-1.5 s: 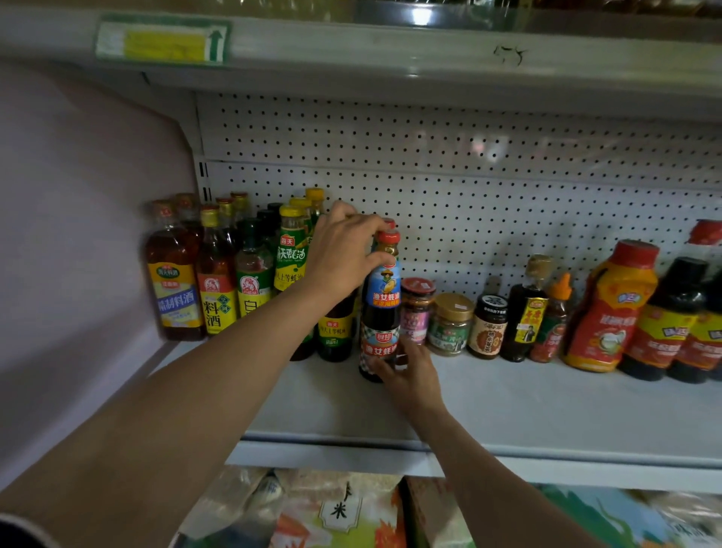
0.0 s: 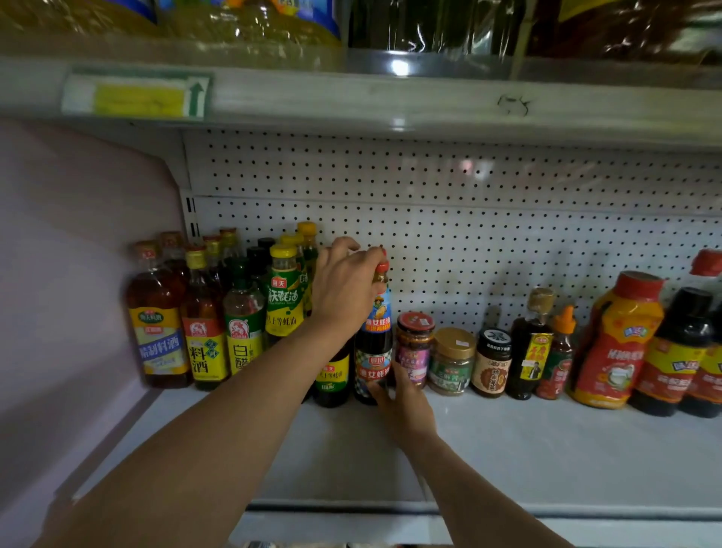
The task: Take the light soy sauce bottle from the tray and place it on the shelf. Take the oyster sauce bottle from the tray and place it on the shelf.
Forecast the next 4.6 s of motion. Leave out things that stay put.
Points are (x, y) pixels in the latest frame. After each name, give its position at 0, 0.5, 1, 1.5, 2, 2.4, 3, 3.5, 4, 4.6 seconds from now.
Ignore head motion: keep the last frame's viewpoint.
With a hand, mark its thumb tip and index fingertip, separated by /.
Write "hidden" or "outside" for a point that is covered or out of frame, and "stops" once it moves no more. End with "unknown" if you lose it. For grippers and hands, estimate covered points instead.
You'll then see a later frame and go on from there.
left hand: (381, 287)/(376, 258) (345, 380)/(333, 314) outside/(227, 528) outside outside outside outside outside outside outside
right hand: (373, 382)/(385, 359) (380, 442)/(400, 390) outside/(310, 499) outside outside outside outside outside outside outside

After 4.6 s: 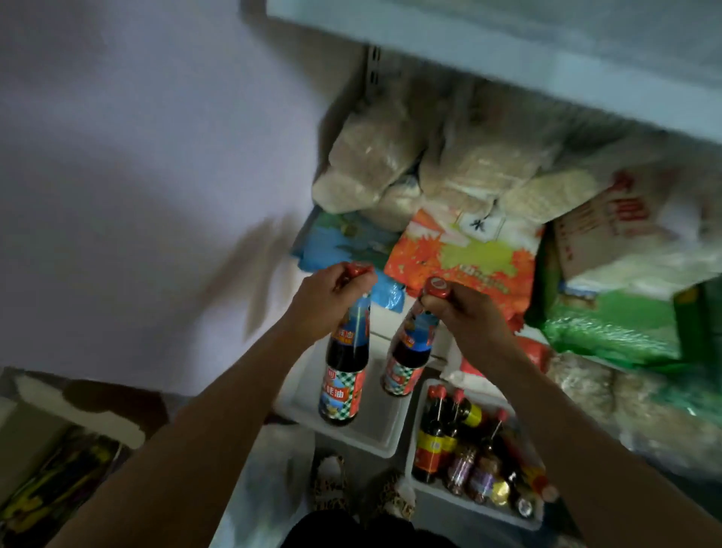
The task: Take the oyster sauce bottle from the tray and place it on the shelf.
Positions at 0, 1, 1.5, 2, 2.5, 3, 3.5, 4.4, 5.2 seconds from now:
red-capped oyster sauce bottle with blue label: (346, 356) hidden outside outside outside outside outside outside hidden
red-capped oyster sauce bottle with blue label: (414, 341) outside outside outside outside outside outside outside outside

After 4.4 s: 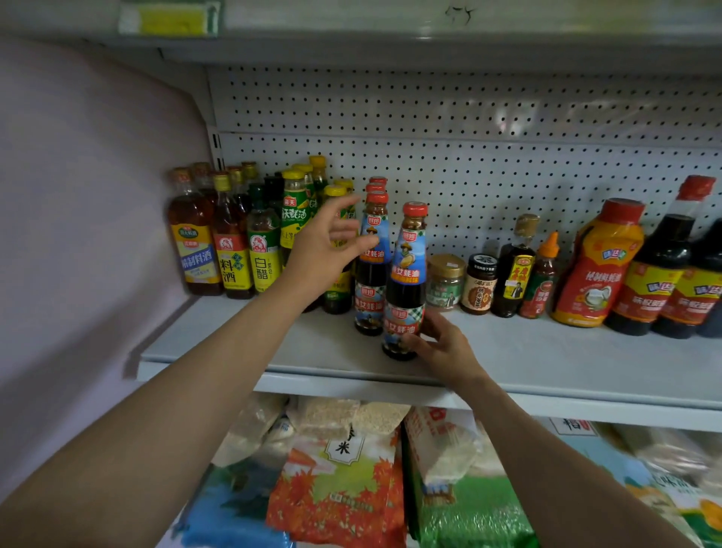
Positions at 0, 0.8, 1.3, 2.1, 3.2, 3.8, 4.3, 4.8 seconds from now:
red-capped oyster sauce bottle with blue label: (406, 285) (371, 286) (370, 285) (371, 283) (370, 268) stops
left hand: (375, 238)/(358, 196) (379, 250)/(377, 207) (376, 256)/(377, 203) (376, 252)/(376, 200) (374, 239)/(373, 191) (374, 236)/(371, 187) stops
right hand: (401, 336)/(410, 311) (368, 333)/(383, 314) (367, 333)/(384, 313) (366, 329)/(383, 308) (366, 309)/(381, 291) (365, 305)/(380, 286) (365, 305)/(378, 286) (368, 309)/(391, 289)

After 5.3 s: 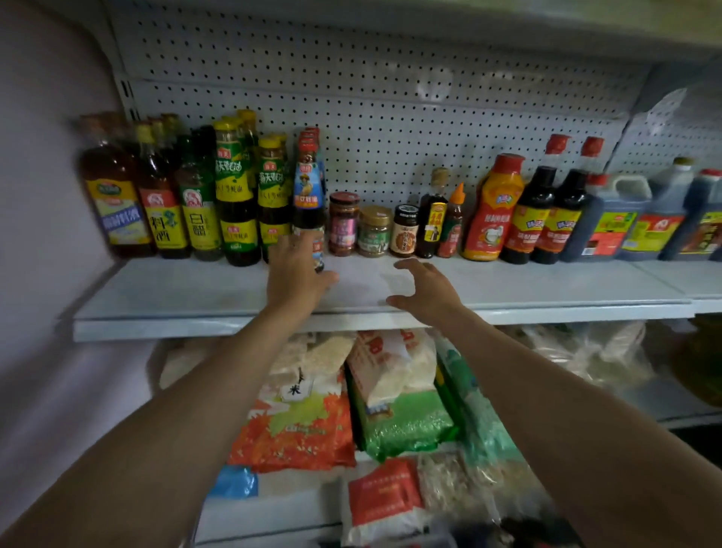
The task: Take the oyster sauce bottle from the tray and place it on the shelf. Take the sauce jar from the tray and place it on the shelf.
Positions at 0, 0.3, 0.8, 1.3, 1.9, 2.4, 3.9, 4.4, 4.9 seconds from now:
chili sauce jar with purple label: hidden hidden outside outside outside outside outside (471, 442) (416, 311)
chili sauce jar with purple label: hidden hidden outside outside outside outside outside (534, 437) (537, 342)
left hand: (337, 276)/(319, 239) (381, 376)/(356, 341) (431, 488)/(407, 450) outside outside outside outside (475, 436)/(479, 439) (453, 320)/(427, 310)
right hand: (388, 299)/(398, 264) (448, 375)/(442, 329) (494, 481)/(482, 436) outside outside outside outside (552, 445)/(517, 437) (551, 343)/(512, 340)

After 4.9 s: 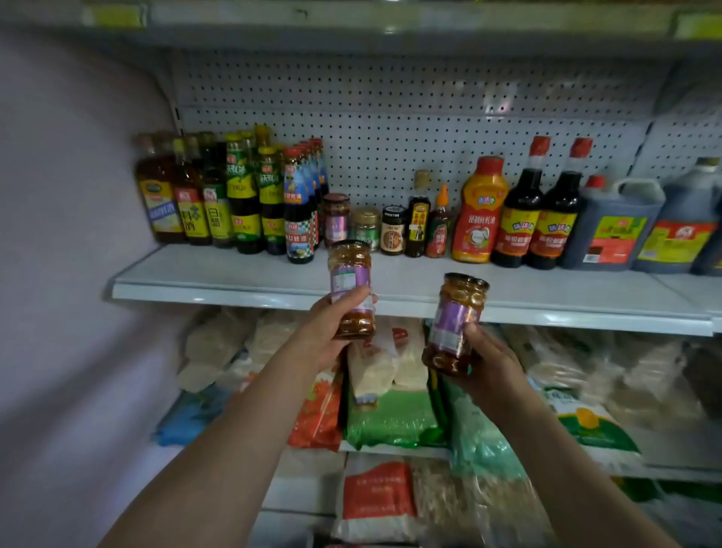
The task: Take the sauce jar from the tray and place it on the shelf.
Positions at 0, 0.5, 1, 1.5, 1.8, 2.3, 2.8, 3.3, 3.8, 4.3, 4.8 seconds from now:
chili sauce jar with purple label: (352, 289) (340, 254) (347, 250) (347, 247) (343, 244) (335, 238) (339, 211) stops
chili sauce jar with purple label: (456, 324) (418, 265) (400, 251) (391, 253) (394, 254) (370, 255) (335, 250) stops
left hand: (373, 295)/(369, 292) (344, 258)/(343, 248) (341, 256)/(336, 238) (347, 255)/(328, 236) (344, 252)/(324, 240) (338, 216)/(333, 196) (328, 242)/(329, 217) (327, 235)/(324, 212) (346, 186)/(344, 192) (343, 187)/(347, 199) (326, 230)/(328, 210)
right hand: (461, 323)/(447, 325) (421, 268)/(416, 266) (401, 257)/(400, 253) (384, 259)/(395, 249) (388, 262)/(397, 251) (369, 264)/(378, 252) (334, 257)/(342, 247) (328, 248)/(339, 243) stops

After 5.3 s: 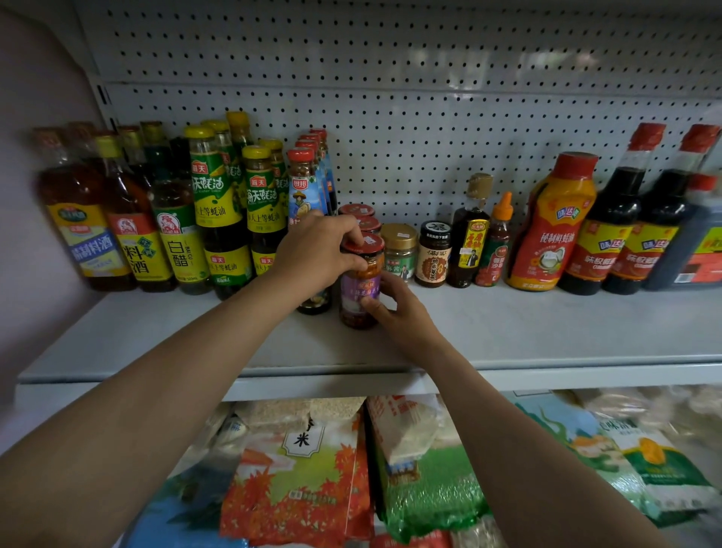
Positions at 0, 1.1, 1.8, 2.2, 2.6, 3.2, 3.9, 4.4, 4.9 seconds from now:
chili sauce jar with purple label: (361, 282) (357, 267) (361, 269) (358, 266) (358, 266) hidden hidden hidden hidden
left hand: (368, 263)/(361, 241) (360, 243)/(354, 226) (381, 275)/(367, 239) (441, 384)/(415, 344) outside/(457, 503) outside outside outside outside
right hand: (364, 297)/(372, 271) (359, 278)/(368, 266) (395, 300)/(414, 269) (479, 385)/(480, 333) outside/(538, 473) outside outside outside outside

